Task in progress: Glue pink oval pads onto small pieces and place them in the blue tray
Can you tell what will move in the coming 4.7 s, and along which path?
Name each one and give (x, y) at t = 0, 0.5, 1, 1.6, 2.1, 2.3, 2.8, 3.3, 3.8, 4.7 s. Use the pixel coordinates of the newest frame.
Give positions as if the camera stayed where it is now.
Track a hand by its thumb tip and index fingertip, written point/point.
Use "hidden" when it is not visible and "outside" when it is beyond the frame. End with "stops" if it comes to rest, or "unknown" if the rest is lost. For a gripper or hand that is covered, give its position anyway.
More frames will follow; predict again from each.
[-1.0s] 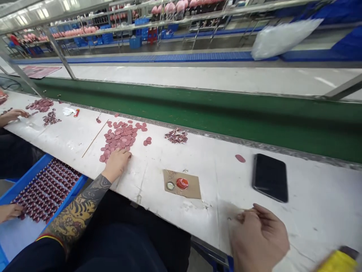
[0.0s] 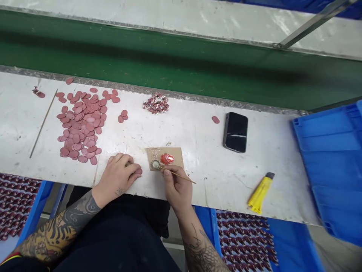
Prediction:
thin wooden glue stick: (178, 175) (176, 174) (175, 174) (169, 183) (165, 182) (164, 181) (178, 175) (178, 179) (168, 184) (177, 175)
pink oval pad: (139, 172) (140, 171) (140, 173) (146, 178) stops
left hand: (138, 172)/(139, 170) (142, 174)/(139, 171) (140, 176)/(140, 171) (146, 180)/(145, 175) stops
right hand: (167, 171)/(164, 168) (165, 169)/(162, 168) (164, 170)/(161, 169) (159, 180)/(156, 181) (155, 178)/(152, 180) (154, 179)/(151, 180) (165, 170)/(162, 170) (164, 174)/(162, 173) (156, 181)/(154, 183) (164, 170)/(161, 169)

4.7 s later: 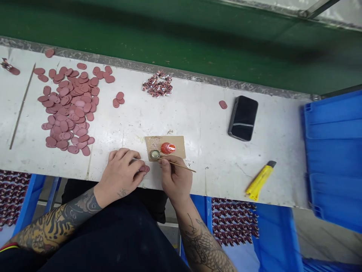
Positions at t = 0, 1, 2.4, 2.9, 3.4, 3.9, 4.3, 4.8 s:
thin wooden glue stick: (178, 165) (168, 175) (190, 152) stops
pink oval pad: (145, 168) (145, 168) (145, 168) (143, 168) (141, 170) (101, 152) (61, 134) (119, 170)
small maroon and metal piece: hidden hidden (17, 20) (17, 20) (17, 20) (17, 20) (41, 26) (117, 186)
left hand: (144, 169)/(143, 168) (143, 170)/(143, 166) (144, 171)/(144, 170) (141, 171)/(145, 164) (144, 172)/(141, 170) (106, 168)/(114, 161) (57, 129)/(69, 135) (125, 165)/(133, 161)
right hand: (164, 160)/(161, 160) (155, 172)/(152, 174) (206, 165)/(200, 151) (176, 100)/(173, 95) (164, 97)/(162, 96) (55, 34)/(53, 33) (61, 43)/(60, 42) (119, 185)/(118, 171)

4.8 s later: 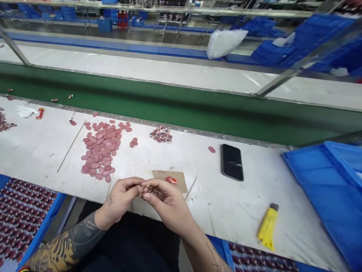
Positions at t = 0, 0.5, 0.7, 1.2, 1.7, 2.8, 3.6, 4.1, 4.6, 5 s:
pink oval pad: (140, 189) (153, 193) (154, 194) (153, 195) (152, 195) stops
small maroon and metal piece: (145, 189) (167, 198) (168, 195) (162, 196) (160, 196) (158, 196) stops
left hand: (145, 185)/(148, 184) (152, 197)/(155, 186) (153, 198)/(155, 187) (151, 198)/(153, 187) (151, 199)/(152, 188) stops
right hand: (143, 194)/(141, 187) (164, 201)/(159, 183) (164, 202)/(162, 184) (156, 201)/(156, 184) (155, 202)/(154, 186) (152, 201)/(152, 189) stops

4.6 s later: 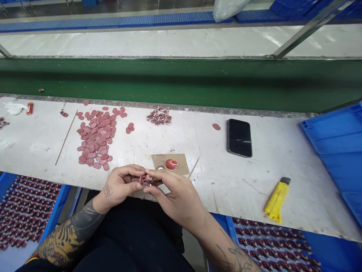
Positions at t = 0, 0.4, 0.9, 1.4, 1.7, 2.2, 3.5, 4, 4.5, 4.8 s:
pink oval pad: (143, 181) (143, 181) (144, 180) (144, 178) (142, 175) (152, 180) outside hidden hidden hidden
small maroon and metal piece: (148, 181) (148, 181) (148, 180) (148, 178) (142, 172) (153, 177) outside hidden hidden hidden
left hand: (144, 187)/(144, 175) (144, 186)/(144, 175) (144, 186)/(144, 175) (143, 183)/(144, 173) (137, 171)/(143, 168) (149, 175)/(151, 174) unknown
right hand: (146, 185)/(144, 173) (145, 184)/(143, 174) (146, 184)/(145, 174) (145, 186)/(143, 170) (154, 184)/(155, 161) (166, 182)/(163, 175) outside outside (236, 195)/(227, 185) (205, 168)/(191, 160)

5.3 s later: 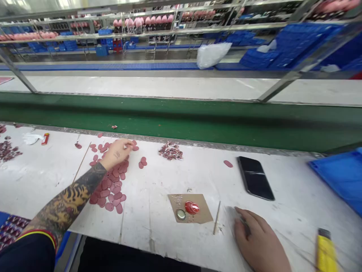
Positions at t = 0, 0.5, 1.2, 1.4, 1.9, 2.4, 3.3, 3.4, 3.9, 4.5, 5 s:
thin wooden glue stick: (217, 218) (217, 218) (219, 224) (232, 231) outside (252, 255) (239, 245) (238, 244) (231, 239) (227, 229) (229, 235)
yellow utility knife: (326, 252) (326, 252) outside outside outside outside (260, 266) (260, 266) (254, 261) (262, 260) (247, 256)
left hand: (131, 147)/(134, 145) (152, 130)/(150, 125) (236, 218)/(225, 208) (248, 221)/(240, 218) outside outside/(266, 270) (260, 260)/(256, 253) (260, 259)/(254, 254) (253, 250)/(244, 253) (247, 242)/(242, 233) (247, 246)/(244, 243)
right hand: (237, 220)/(234, 210) (290, 232)/(290, 222) outside/(334, 258) outside outside outside/(256, 269) (256, 269)/(246, 253) (255, 269)/(246, 254) (253, 264)/(242, 258) (260, 261)/(252, 257) (245, 259)/(237, 250)

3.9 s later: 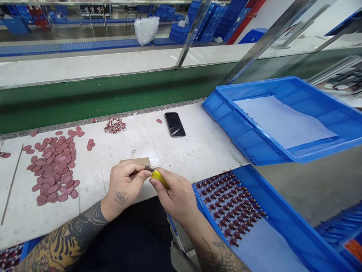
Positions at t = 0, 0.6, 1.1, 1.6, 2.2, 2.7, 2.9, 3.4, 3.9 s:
left hand: (150, 170)/(148, 175) (147, 167)/(149, 164) (149, 170)/(150, 169) (149, 169)/(147, 174) (147, 170)/(148, 168) (147, 170)/(143, 175) (146, 172)/(148, 165) (145, 173)/(145, 169) (145, 173)/(148, 171)

